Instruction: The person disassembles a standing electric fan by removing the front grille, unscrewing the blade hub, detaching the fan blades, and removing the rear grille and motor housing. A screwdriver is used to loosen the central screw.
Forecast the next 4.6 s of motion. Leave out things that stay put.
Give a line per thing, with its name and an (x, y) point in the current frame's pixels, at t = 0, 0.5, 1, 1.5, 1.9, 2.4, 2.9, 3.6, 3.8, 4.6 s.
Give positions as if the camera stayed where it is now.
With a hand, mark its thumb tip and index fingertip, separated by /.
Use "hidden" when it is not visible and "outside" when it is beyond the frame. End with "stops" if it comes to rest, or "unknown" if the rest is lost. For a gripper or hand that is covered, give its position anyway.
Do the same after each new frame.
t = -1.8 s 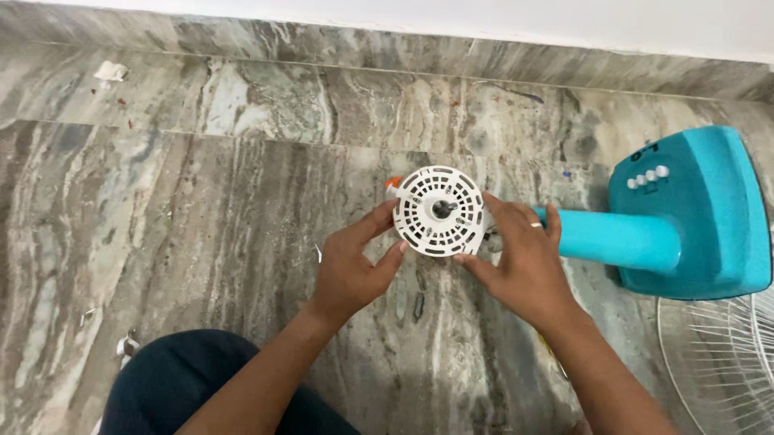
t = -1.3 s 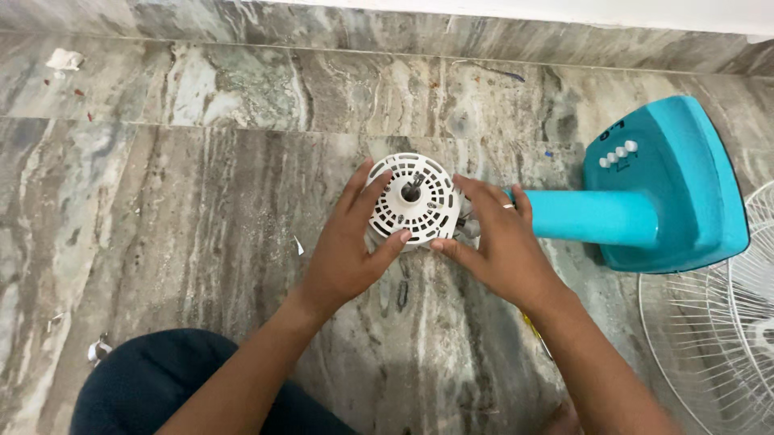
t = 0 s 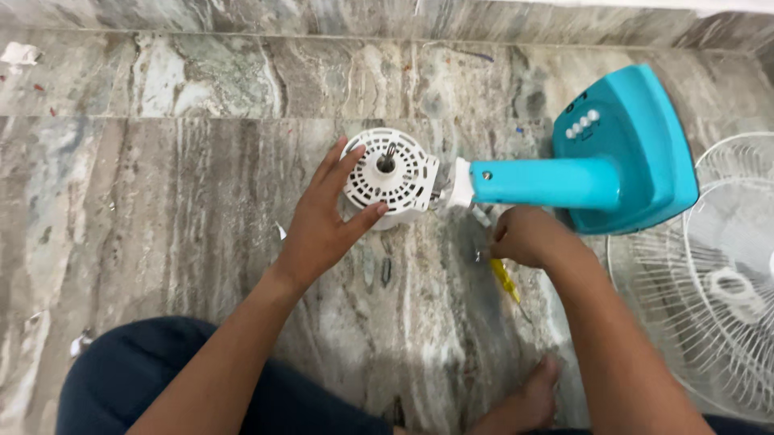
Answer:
yellow screwdriver: (508, 283) (489, 281) (427, 130) (361, 115) (351, 127) (348, 115) (350, 119) (349, 114) (352, 112) (353, 120)
right hand: (490, 257)/(503, 247) (476, 266)/(483, 256) (437, 145)/(441, 94) (400, 161)/(409, 110) (394, 166)/(394, 131) (391, 163)/(394, 117) (401, 149)/(401, 112) (398, 151)/(395, 122) (400, 148)/(386, 122) (380, 170)/(392, 145)

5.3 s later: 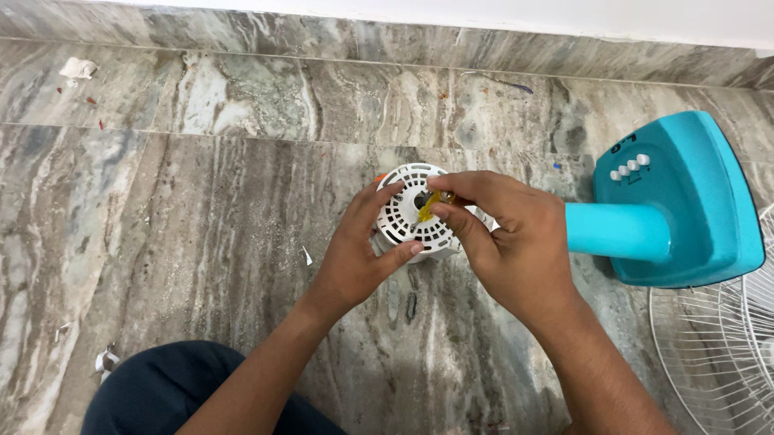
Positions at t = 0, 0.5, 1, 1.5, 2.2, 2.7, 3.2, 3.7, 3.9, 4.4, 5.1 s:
yellow screwdriver: (428, 209) (433, 205) (428, 205) (427, 208) (430, 206) (430, 209) (428, 210) (430, 207) (430, 206) (429, 207) (516, 199)
left hand: (421, 247)/(402, 182) (421, 244)/(401, 181) (420, 246)/(401, 181) (421, 246)/(402, 182) (420, 248)/(403, 184) (423, 251)/(404, 186) (422, 246)/(401, 182) (419, 246)/(401, 181) (419, 247)/(401, 182) (421, 247)/(402, 183) (438, 270)/(402, 186)
right hand: (439, 210)/(437, 181) (422, 210)/(438, 191) (434, 207)/(420, 169) (441, 204)/(426, 178) (439, 210)/(425, 170) (438, 211)/(438, 174) (445, 210)/(429, 179) (438, 208)/(428, 172) (435, 207)/(427, 174) (419, 217)/(424, 176) (530, 182)/(522, 143)

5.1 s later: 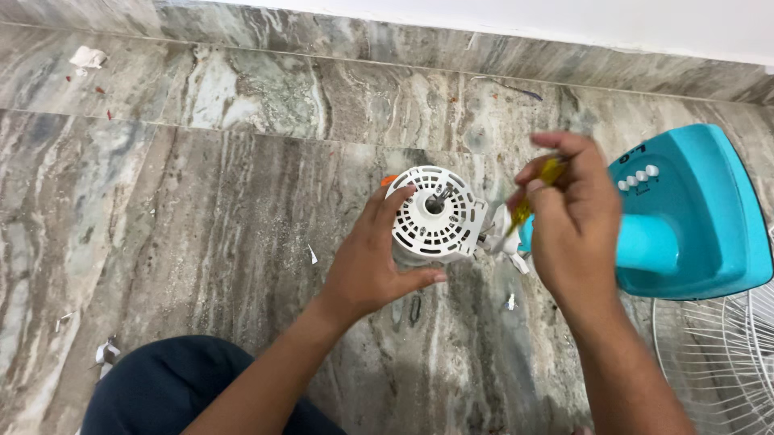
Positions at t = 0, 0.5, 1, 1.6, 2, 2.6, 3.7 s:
white fan motor housing: (433, 215) (394, 209) (381, 203) (385, 201) (381, 198) (381, 198) (362, 177)
teal fan stand with base: (668, 228) (645, 235) (596, 229) (594, 229) (592, 231) (587, 218) (587, 218)
yellow screwdriver: (527, 203) (503, 240) (494, 240) (497, 229) (492, 232) (468, 316) (456, 315)
left hand: (443, 271)/(410, 187) (400, 256)/(374, 186) (382, 251)/(360, 172) (396, 248)/(360, 166) (433, 257)/(423, 210) (439, 288)/(440, 279) (415, 252)/(408, 234)
right hand: (538, 187)/(532, 148) (492, 212)/(483, 185) (487, 216)/(481, 198) (471, 245)/(471, 210) (467, 255)/(469, 213) (450, 290)/(448, 272) (390, 208)/(403, 172)

